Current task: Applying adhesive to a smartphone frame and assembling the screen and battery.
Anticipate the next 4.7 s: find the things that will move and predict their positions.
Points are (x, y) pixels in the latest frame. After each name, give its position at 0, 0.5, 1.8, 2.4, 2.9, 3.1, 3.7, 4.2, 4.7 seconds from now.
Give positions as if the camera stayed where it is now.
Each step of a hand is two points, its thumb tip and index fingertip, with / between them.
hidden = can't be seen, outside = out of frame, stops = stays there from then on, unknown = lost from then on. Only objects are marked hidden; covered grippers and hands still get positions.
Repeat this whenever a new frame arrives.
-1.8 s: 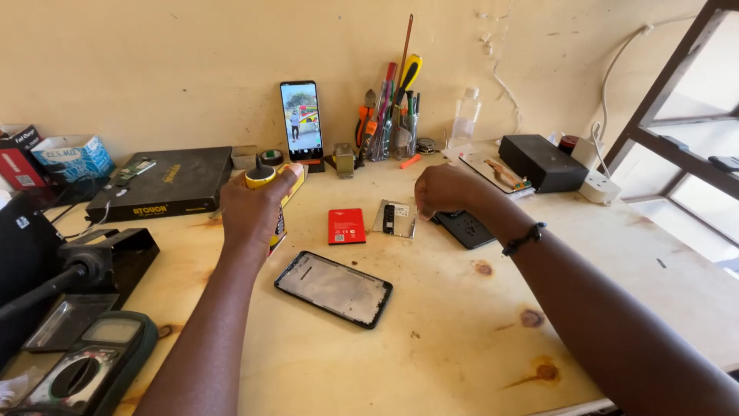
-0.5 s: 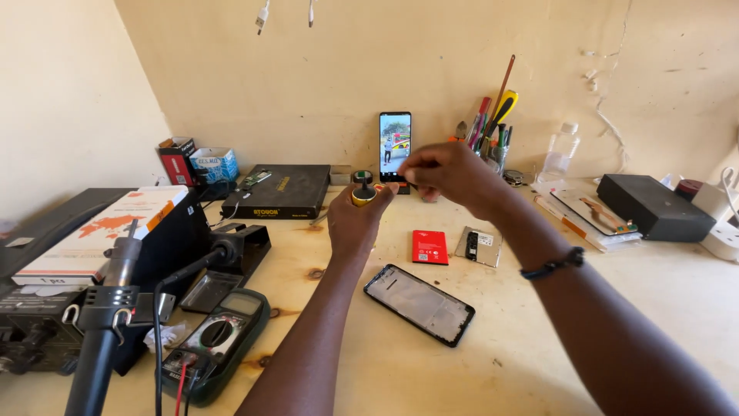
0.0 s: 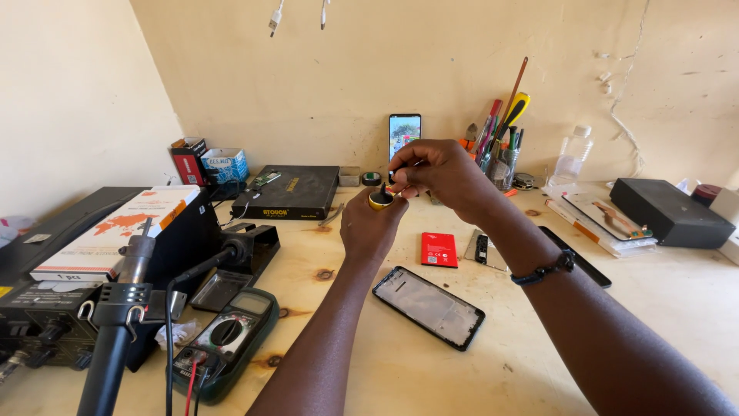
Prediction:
yellow and silver glue tube: (380, 202) (381, 204) (386, 211) (390, 218) (385, 217) (386, 217) (386, 210) (456, 154) (458, 168)
small black glue cap: (391, 177) (390, 180) (398, 199) hidden hidden hidden (391, 197) (495, 121) hidden
left hand: (405, 199)/(394, 205) (407, 202)/(394, 205) (403, 213)/(382, 209) (395, 227)/(387, 223) (396, 224)/(385, 220) (396, 223)/(383, 221) (390, 220)/(381, 198) (374, 221)/(341, 195) (346, 229)/(355, 200)
right hand: (396, 174)/(389, 167) (395, 179)/(387, 173) (409, 187)/(401, 195) (392, 200)/(398, 210) (392, 200)/(399, 210) (393, 200)/(397, 213) (383, 208)/(380, 192) (481, 133)/(475, 118) (491, 144)/(481, 129)

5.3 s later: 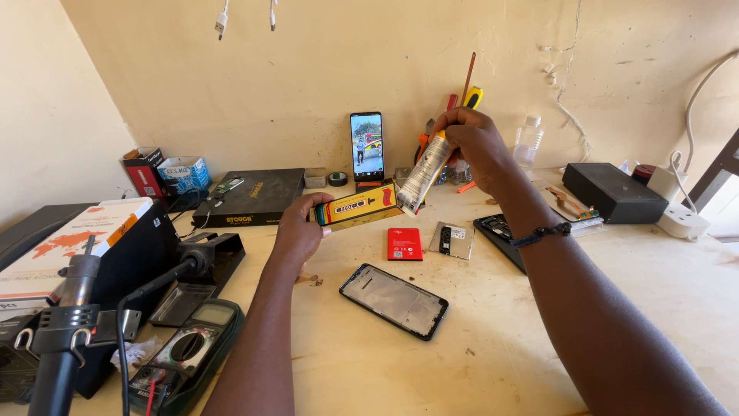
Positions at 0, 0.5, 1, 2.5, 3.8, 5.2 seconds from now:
yellow and silver glue tube: (424, 172) (422, 162) (415, 161) (420, 142) hidden hidden
small black glue cap: hidden (453, 121) (446, 122) (470, 118) hidden (399, 145)
yellow glue box: (358, 207) (357, 205) (348, 202) (343, 196) (358, 177) (364, 183)
left hand: (327, 235)/(332, 200) (333, 231)/(333, 198) (318, 229)/(325, 198) (313, 227)/(319, 197) (352, 218)/(328, 191) (357, 225)/(333, 195)
right hand: (449, 139)/(435, 128) (448, 143)/(436, 122) (443, 144)/(432, 121) (458, 143)/(461, 117) (360, 187)/(394, 147) (403, 155)/(396, 135)

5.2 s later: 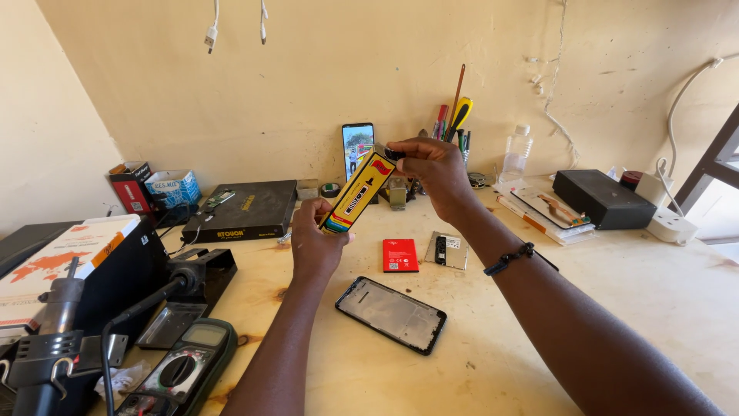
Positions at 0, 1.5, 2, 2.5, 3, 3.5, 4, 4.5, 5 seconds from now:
yellow glue box: (359, 193) (357, 193) (407, 165) (560, 132) (540, 147) stops
left hand: (353, 235)/(327, 205) (350, 236)/(326, 206) (356, 213)/(337, 200) (327, 219)/(329, 219) (327, 219)/(327, 221) (327, 218)/(327, 219) (328, 226)/(326, 224) (313, 226)/(312, 224) (322, 226)/(321, 224)
right hand: (397, 164)/(390, 144) (390, 161)/(384, 158) (413, 151)/(437, 123) (587, 117)/(584, 103) (566, 137)/(569, 120) (553, 151)/(543, 149) (471, 180)/(465, 178) (413, 233)/(413, 238) (512, 195)/(539, 185)

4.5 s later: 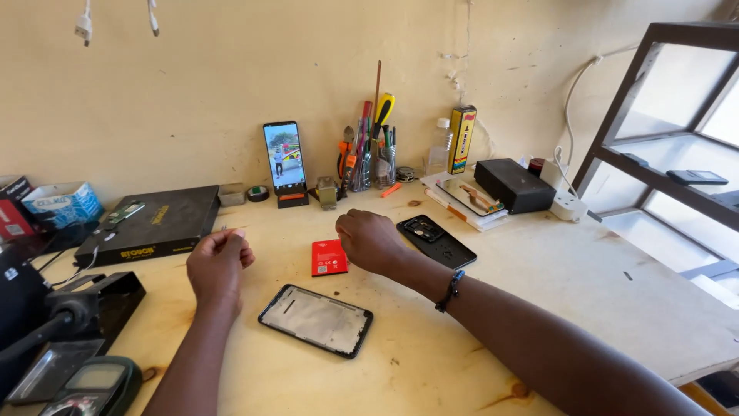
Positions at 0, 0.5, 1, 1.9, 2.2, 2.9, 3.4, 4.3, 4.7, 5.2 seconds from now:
phone screen with orange flex cable: (469, 196) (469, 196) (456, 192) (459, 191) (465, 189) (282, 222) (258, 236) (229, 238) (352, 144) (374, 130)
left hand: (239, 234)/(237, 233) (248, 234)/(247, 232) (251, 235)/(250, 232) (254, 237)/(252, 233) (252, 233)/(252, 231) (267, 203)/(276, 209) (213, 200)/(253, 186) (149, 231)/(225, 200) (311, 343)/(329, 264) (325, 344)/(331, 291)
right hand: (346, 232)/(346, 237) (438, 188)/(462, 177) (445, 203)/(465, 192) (446, 197)/(468, 190) (445, 191)/(471, 181) (269, 236)/(291, 190) (279, 178)/(285, 209) (254, 177)/(205, 224) (381, 113)/(329, 135) (396, 92)/(358, 116)

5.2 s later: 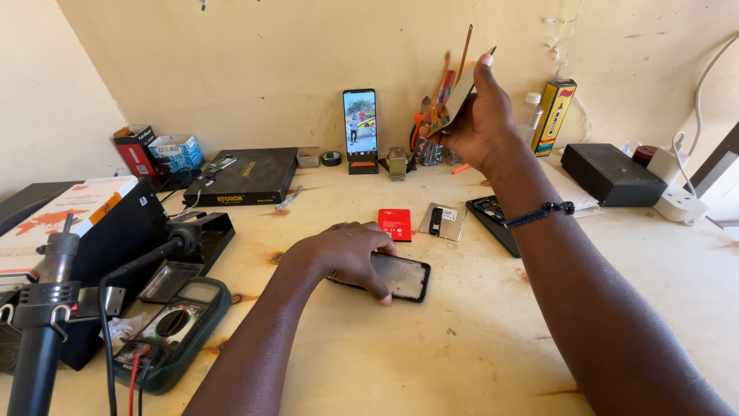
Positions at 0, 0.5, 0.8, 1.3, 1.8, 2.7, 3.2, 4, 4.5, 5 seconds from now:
phone screen with orange flex cable: (460, 95) (462, 88) (458, 91) (486, 76) (432, 95) (371, 157) (367, 164) (373, 138) (363, 148) (359, 166)
black phone frame with silver inside: (381, 275) (344, 238) (328, 216) (315, 204) (319, 203) (299, 190) stops
left hand: (386, 302)/(393, 256) (368, 240)/(350, 226) (336, 193)/(338, 209) (263, 162)/(326, 175) (249, 172)/(316, 170) (233, 164)/(290, 157) (235, 163)/(289, 159) (244, 162)/(289, 160) (239, 164)/(283, 158) (242, 162)/(289, 156)
right hand: (488, 55)/(442, 81) (482, 46)/(451, 85) (481, 47)/(445, 86) (511, 33)/(474, 73) (417, 75)/(422, 97) (347, 180)/(372, 141) (345, 190)/(367, 150) (345, 156)/(375, 125) (336, 177)/(364, 140) (335, 190)/(361, 151)

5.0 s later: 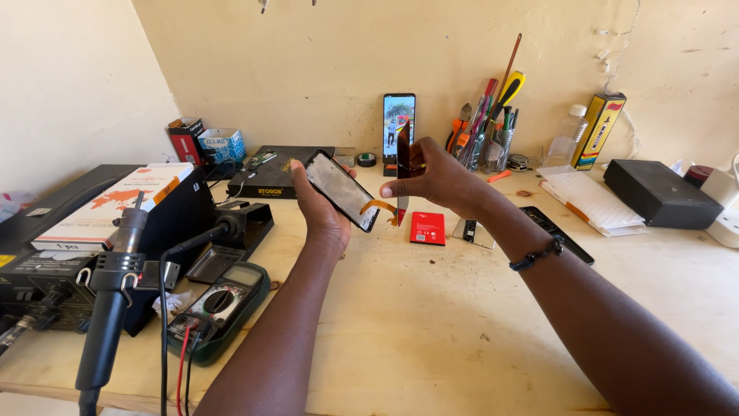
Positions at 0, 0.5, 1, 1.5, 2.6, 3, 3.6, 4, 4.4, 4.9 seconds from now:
phone screen with orange flex cable: (403, 171) (415, 156) (404, 156) (403, 159) (396, 163) (394, 165) (388, 168) (387, 169) stops
black phone frame with silver inside: (341, 191) (354, 182) (348, 180) (348, 180) (353, 179) (356, 181) (362, 178) stops
left hand: (292, 159)/(335, 157) (306, 154)/(346, 151) (297, 155)/(340, 149) (298, 155)/(340, 149) (307, 152)/(348, 148) (313, 151)/(354, 149) (323, 148)/(361, 147) (328, 145)/(359, 138) (333, 146)/(360, 140) (341, 145)/(374, 140)
right hand: (380, 193)/(405, 156) (387, 172)/(418, 148) (381, 181)/(410, 140) (381, 186)/(406, 144) (374, 196)/(397, 152) (374, 193)/(399, 153) (368, 199)/(396, 160) (367, 198)/(393, 162) stops

